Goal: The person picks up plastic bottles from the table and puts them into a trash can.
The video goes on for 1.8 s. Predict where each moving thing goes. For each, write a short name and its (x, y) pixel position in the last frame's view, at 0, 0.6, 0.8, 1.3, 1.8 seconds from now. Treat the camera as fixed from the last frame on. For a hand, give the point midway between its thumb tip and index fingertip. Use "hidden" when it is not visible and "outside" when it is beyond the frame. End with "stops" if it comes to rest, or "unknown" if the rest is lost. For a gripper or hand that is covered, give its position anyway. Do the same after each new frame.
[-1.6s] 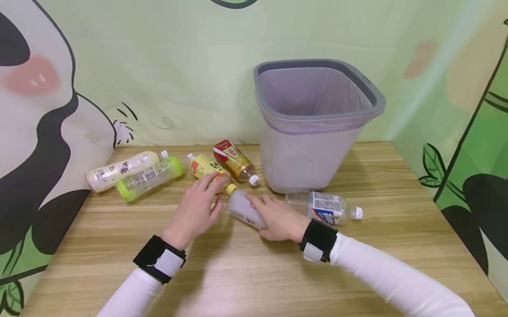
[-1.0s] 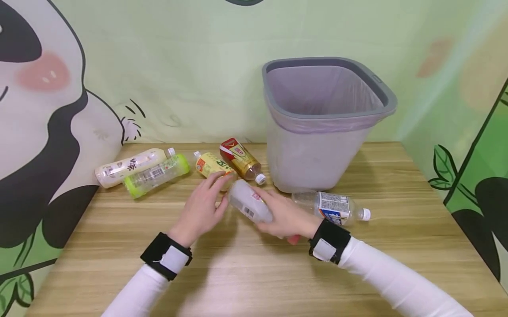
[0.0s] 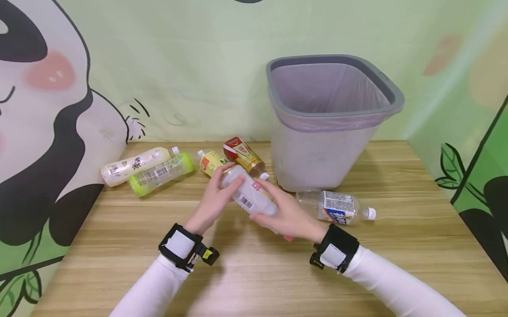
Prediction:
frosted white bottle with pink cap: (256, 198) (259, 191) (266, 174) (304, 94) (340, 59)
left hand: (238, 169) (233, 156) (230, 148) (265, 146) (280, 151)
right hand: (250, 194) (262, 184) (269, 169) (309, 97) (333, 65)

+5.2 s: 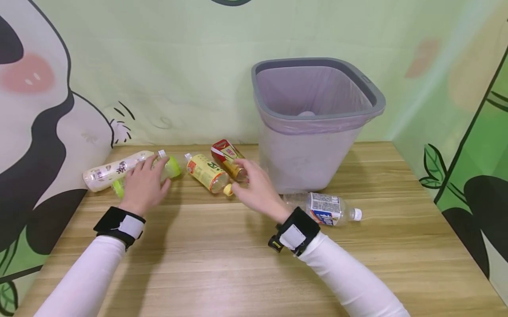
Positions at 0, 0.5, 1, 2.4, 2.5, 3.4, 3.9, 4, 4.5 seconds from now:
bottle with lime green label: (148, 178) (150, 177) (154, 178) (162, 171) (164, 170) (220, 178) (235, 180) (239, 181) (248, 186)
left hand: (173, 167) (166, 173) (165, 177) (164, 174) (167, 172) (217, 171) (229, 174) (229, 175) (228, 180)
right hand: (232, 172) (229, 176) (228, 178) (240, 177) (240, 177) (245, 173) (246, 166) (246, 166) (245, 171)

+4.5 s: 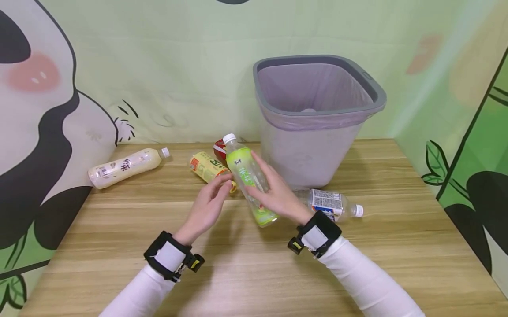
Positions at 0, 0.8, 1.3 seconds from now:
bottle with lime green label: (250, 182) (257, 158) (282, 87)
right hand: (247, 168) (253, 152) (282, 82)

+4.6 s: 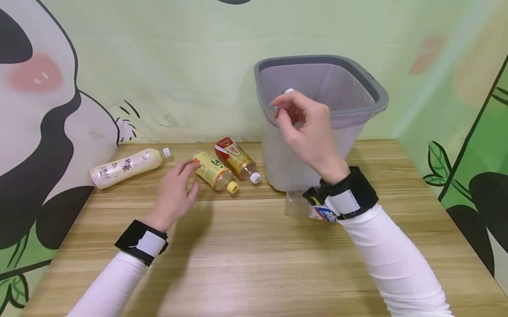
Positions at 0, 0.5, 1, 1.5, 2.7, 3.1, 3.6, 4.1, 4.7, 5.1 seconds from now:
clear bottle with blue and white label: (319, 207) (319, 207) (319, 207) (319, 204) (310, 214) (310, 214) (307, 209) (298, 192) (279, 160) (285, 122)
left hand: (201, 171) (191, 173) (218, 180) (259, 194) (269, 199) (268, 198) (265, 188) (260, 184) (262, 168) (264, 143)
right hand: (273, 114) (268, 157) (292, 183) (306, 195) (298, 209) (298, 208) (298, 201) (294, 183) (279, 156) (285, 116)

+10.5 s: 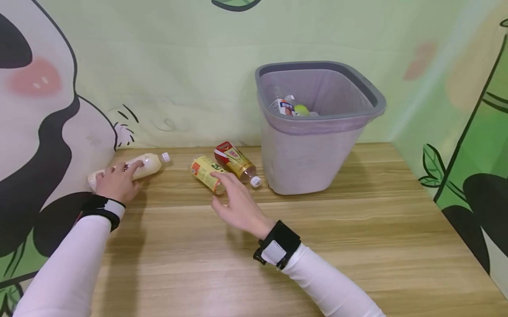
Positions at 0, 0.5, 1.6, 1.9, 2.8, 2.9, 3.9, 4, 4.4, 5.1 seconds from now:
cream milk tea bottle: (128, 172) (141, 173) (165, 183) (170, 173) (224, 171) (228, 170) (253, 172) (254, 173) (261, 177) (272, 167)
left hand: (147, 171) (151, 171) (171, 174) (175, 167) (218, 169) (222, 169) (236, 177) (236, 178) (237, 181) (235, 170)
right hand: (213, 183) (219, 182) (242, 171) (250, 169) (256, 166) (253, 166) (253, 168) (253, 170) (260, 176) (271, 168)

